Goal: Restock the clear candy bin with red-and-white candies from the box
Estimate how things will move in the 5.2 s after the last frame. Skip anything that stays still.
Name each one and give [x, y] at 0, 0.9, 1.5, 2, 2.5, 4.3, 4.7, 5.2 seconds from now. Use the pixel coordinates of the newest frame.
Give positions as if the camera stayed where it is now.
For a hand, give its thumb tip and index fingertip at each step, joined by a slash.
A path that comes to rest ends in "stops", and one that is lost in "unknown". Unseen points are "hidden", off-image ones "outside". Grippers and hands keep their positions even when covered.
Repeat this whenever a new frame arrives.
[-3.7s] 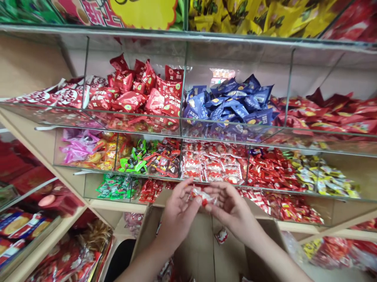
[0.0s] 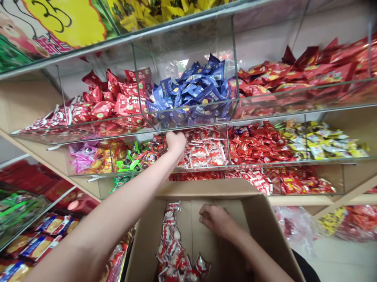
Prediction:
red-and-white wrapped candy: hidden [204, 223] [206, 223] [207, 220] [196, 232] hidden hidden hidden
left hand: [184, 133]/[180, 128] [198, 221]/[203, 218] [196, 220]/[196, 210] [197, 226]/[195, 205] [186, 221]/[189, 209] unknown
right hand: [203, 218]/[200, 217] [197, 234]/[198, 223] [205, 233]/[203, 216] [207, 225]/[211, 214] [199, 244]/[186, 231] [193, 141]/[191, 144] [193, 142]/[191, 144] [223, 256]/[218, 249]

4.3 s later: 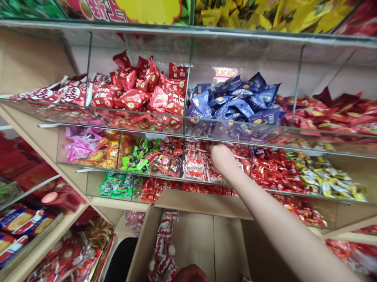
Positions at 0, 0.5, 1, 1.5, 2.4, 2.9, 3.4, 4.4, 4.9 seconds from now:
red-and-white wrapped candy: hidden hidden hidden hidden [221, 201] [216, 194] [218, 198] stops
right hand: [216, 152]/[211, 154] [216, 152]/[211, 154] outside/[220, 273] outside/[207, 279] [229, 200]/[224, 200] [221, 198]/[221, 199] [223, 202]/[226, 205] [222, 203]/[220, 195] [222, 204]/[220, 195]

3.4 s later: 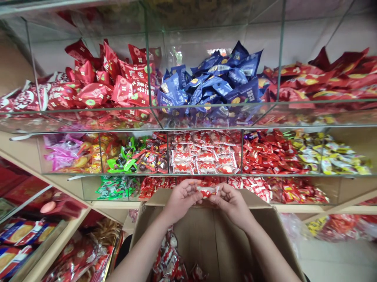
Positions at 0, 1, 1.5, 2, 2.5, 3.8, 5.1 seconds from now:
red-and-white wrapped candy: [207, 191] [207, 191] [208, 191] [208, 191] [208, 191] [209, 190] [205, 231]
left hand: [204, 193]/[202, 184] [205, 193]/[202, 184] [204, 194]/[202, 184] [203, 194]/[202, 185] [204, 194]/[202, 184] [205, 193]/[199, 178] [209, 237]/[204, 224]
right hand: [211, 196]/[217, 198] [211, 196]/[210, 188] [211, 197]/[210, 188] [211, 197]/[210, 189] [212, 197]/[210, 188] [219, 192]/[217, 199] [209, 230]/[210, 231]

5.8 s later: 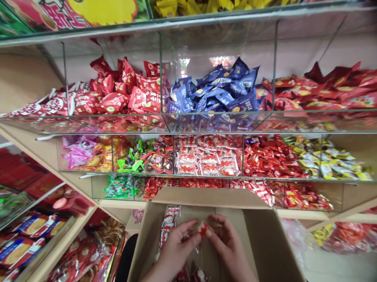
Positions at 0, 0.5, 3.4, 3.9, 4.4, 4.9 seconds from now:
red-and-white wrapped candy: [203, 229] [194, 185] hidden hidden hidden hidden
left hand: [202, 234]/[201, 221] [186, 216]/[186, 195] unknown
right hand: [209, 232]/[211, 223] [200, 200]/[194, 191] [198, 274]/[190, 260] [196, 270]/[190, 261] [201, 263]/[203, 247] [201, 262]/[201, 243]

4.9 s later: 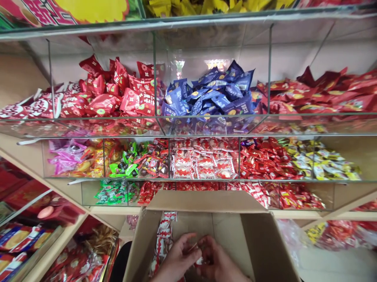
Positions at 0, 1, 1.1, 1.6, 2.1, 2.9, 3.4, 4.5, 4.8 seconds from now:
red-and-white wrapped candy: [199, 257] [196, 257] [197, 254] [201, 242] [202, 245] [198, 250] [199, 247] [195, 248] [198, 255]
left hand: [200, 249]/[198, 239] [196, 243]/[194, 245] [194, 239]/[192, 242] [201, 245]/[200, 237] [201, 246]/[201, 238] [198, 245]/[194, 237] [199, 246]/[194, 234] [198, 248]/[190, 238] [199, 272]/[198, 245]
right hand: [198, 272]/[198, 250] [202, 247]/[206, 251] [202, 245]/[206, 251] [207, 242]/[206, 238] [207, 241]/[207, 241] [202, 256]/[199, 249] [203, 248]/[206, 251] [199, 253]/[203, 249] [199, 265]/[195, 242]

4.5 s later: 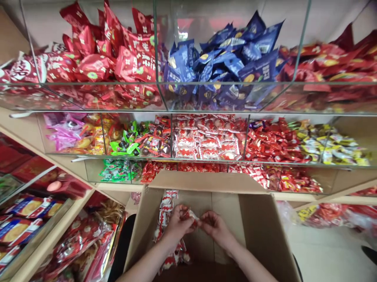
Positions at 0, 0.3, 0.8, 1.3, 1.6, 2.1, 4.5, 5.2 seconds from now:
red-and-white wrapped candy: [193, 220] [196, 226] [215, 210] [192, 135] [185, 141] [185, 226] hidden hidden
left hand: [196, 220]/[189, 212] [196, 239]/[197, 218] [198, 223]/[200, 219] [200, 236]/[200, 228] [200, 232]/[199, 224] [185, 212]/[190, 205] unknown
right hand: [197, 224]/[201, 221] [196, 234]/[194, 215] [221, 212]/[219, 202] [194, 139]/[200, 135] [188, 147]/[194, 141] [189, 235]/[182, 225] [178, 131]/[179, 126] unknown

